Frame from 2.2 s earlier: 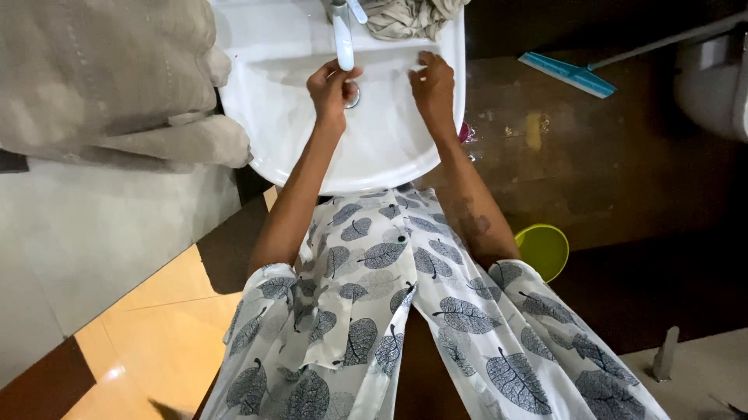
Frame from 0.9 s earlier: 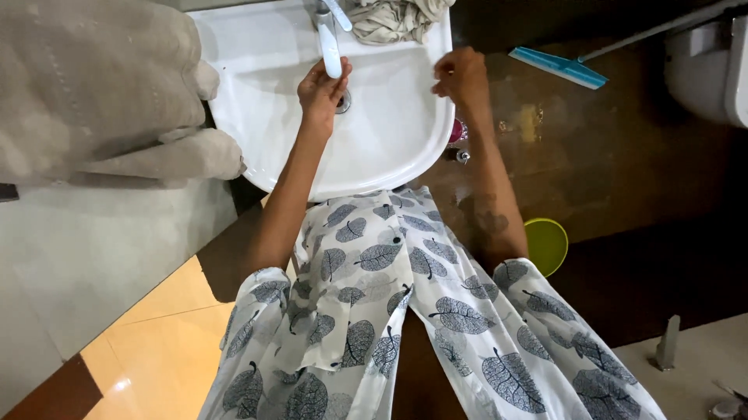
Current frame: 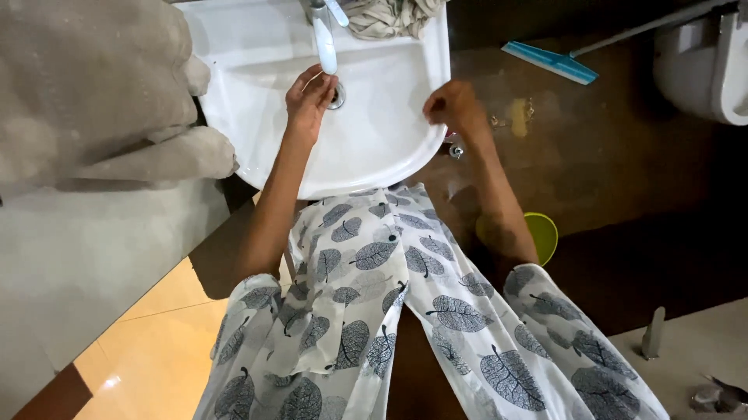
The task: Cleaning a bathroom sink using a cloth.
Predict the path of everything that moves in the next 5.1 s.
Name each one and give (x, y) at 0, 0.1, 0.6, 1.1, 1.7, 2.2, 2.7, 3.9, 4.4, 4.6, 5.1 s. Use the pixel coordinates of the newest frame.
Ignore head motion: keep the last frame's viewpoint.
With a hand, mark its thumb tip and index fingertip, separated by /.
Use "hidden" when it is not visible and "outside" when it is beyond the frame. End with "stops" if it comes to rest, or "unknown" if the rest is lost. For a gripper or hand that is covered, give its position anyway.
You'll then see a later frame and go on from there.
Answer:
off-white cloth: (388, 15) (388, 15) (388, 15) outside (365, 10) (405, 93) (379, 128) (264, 142) (284, 140) (295, 138) (295, 145)
chrome faucet lever: (335, 10) (335, 10) (335, 10) (335, 10) outside outside outside outside outside outside (304, 12)
left hand: (327, 79)/(323, 67) (332, 78)/(325, 64) (304, 67)/(307, 64) (300, 62)/(303, 57) outside (318, 15)/(304, 8) (389, 109)/(372, 71) (269, 118)/(257, 118) (290, 111)/(272, 91) (295, 100)/(284, 86) (289, 114)/(285, 103)
right hand: (424, 115)/(423, 112) (419, 132)/(416, 128) (335, 80)/(329, 60) (365, 30)/outside (387, 38)/(394, 1) (440, 77)/(409, 66) (417, 104)/(384, 97) (337, 20)/(329, 16) (351, 22)/(344, 31) (374, 12)/(372, 13) (323, 22)/outside

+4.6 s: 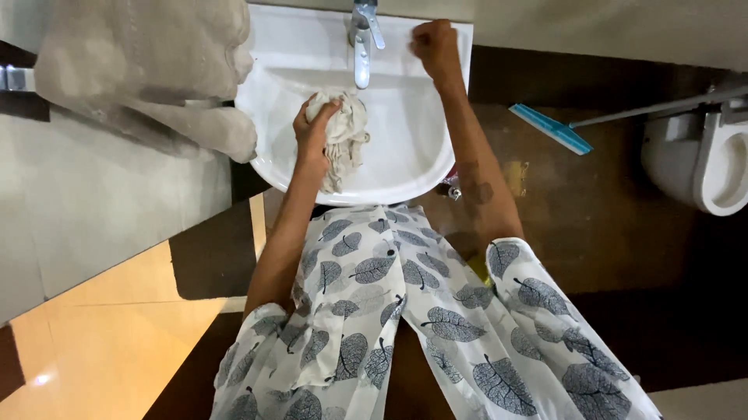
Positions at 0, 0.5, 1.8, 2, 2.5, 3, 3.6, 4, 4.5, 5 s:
off-white cloth: (340, 135) (337, 141) (370, 157) (395, 151) (418, 154) (420, 158) (469, 89) (458, 54) (433, 110) (371, 134)
chrome faucet lever: (373, 23) (364, 28) (390, 37) stops
left hand: (338, 104)/(328, 91) (328, 117)/(325, 107) (359, 127)/(363, 128) (386, 143)/(385, 140) (419, 137)/(411, 131) (408, 109)/(402, 117) (390, 119)/(390, 116) (375, 115)/(366, 108) (376, 110)/(363, 101) (382, 87)/(356, 69)
right hand: (418, 41)/(416, 42) (380, 39)/(357, 8) (376, 143)/(374, 131) (407, 133)/(398, 131) (464, 130)/(417, 123) (442, 142)/(408, 131) (480, 84)/(493, 73) (425, 66)/(464, 34) (416, 124)/(408, 93) (361, 127)/(366, 99)

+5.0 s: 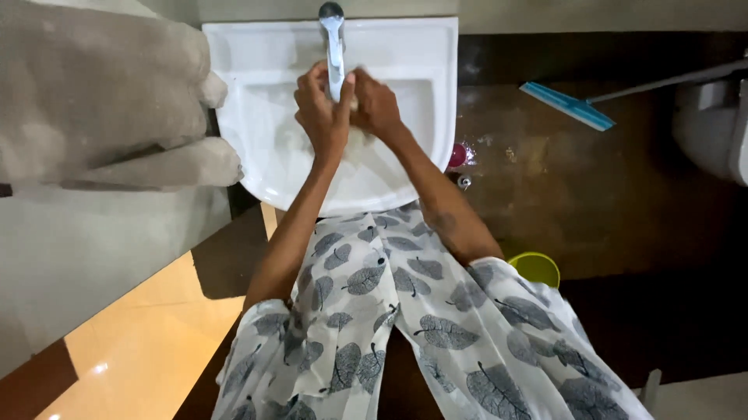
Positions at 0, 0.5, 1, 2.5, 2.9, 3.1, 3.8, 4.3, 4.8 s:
off-white cloth: (354, 126) (439, 46) (368, 44) (385, 44) (382, 45) (413, 49) (419, 70) (372, 138) (422, 48)
left hand: (356, 77)/(328, 60) (359, 58)/(312, 40) (342, 53)/(326, 81) (393, 54)/(384, 61) (376, 41)/(370, 44) (364, 37)/(361, 15) (358, 45)/(371, 3) (364, 45)/(378, 6) (371, 44)/(381, 6)
right hand: (344, 119)/(346, 89) (428, 52)/(461, 20) (359, 68)/(357, 29) (364, 70)/(374, 62) (373, 72)/(388, 38) (404, 59)/(428, 22) (407, 78)/(425, 58) (380, 122)/(382, 107) (402, 53)/(427, 35)

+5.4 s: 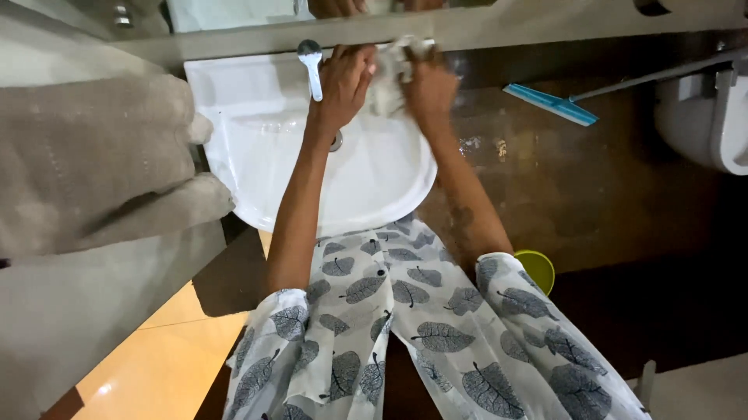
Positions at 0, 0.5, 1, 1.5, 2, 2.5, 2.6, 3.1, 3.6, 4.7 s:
off-white cloth: (399, 73) (405, 96) (417, 164) (425, 108) (419, 172) (432, 178) (432, 206) (417, 151) (422, 152) hidden
left hand: (373, 65)/(373, 48) (376, 72)/(374, 73) (381, 77)/(377, 79) (381, 75)/(375, 77) (383, 83)/(377, 84) (381, 81)/(377, 79) (382, 82)/(377, 79) (378, 79)/(373, 77) (374, 75)/(370, 78) (356, 66)/(359, 31)
right hand: (397, 78)/(404, 48) (414, 106)/(429, 83) (423, 152)/(436, 129) (422, 122)/(431, 96) (428, 160)/(445, 130) (444, 179)/(440, 156) (443, 206)/(438, 183) (423, 119)/(436, 92) (406, 160)/(408, 139) (323, 122)/(329, 100)

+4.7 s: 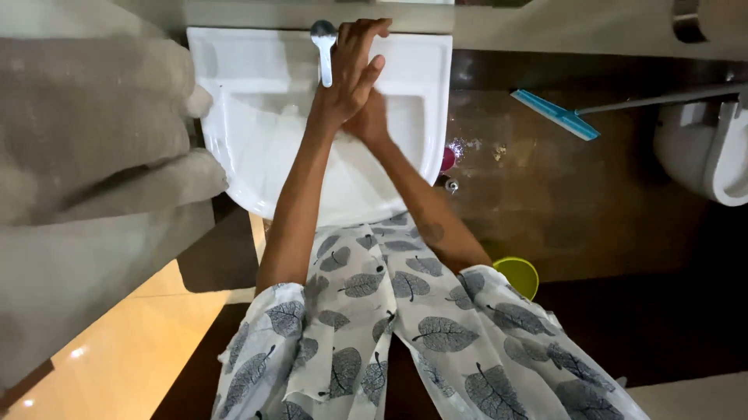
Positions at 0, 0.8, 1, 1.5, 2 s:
off-white cloth: hidden (416, 50) (416, 65) (417, 100) hidden
right hand: (335, 110)/(344, 87) (380, 79)/(428, 42) (342, 84)/(365, 53) (417, 126)/(429, 82) (364, 57)/(379, 36)

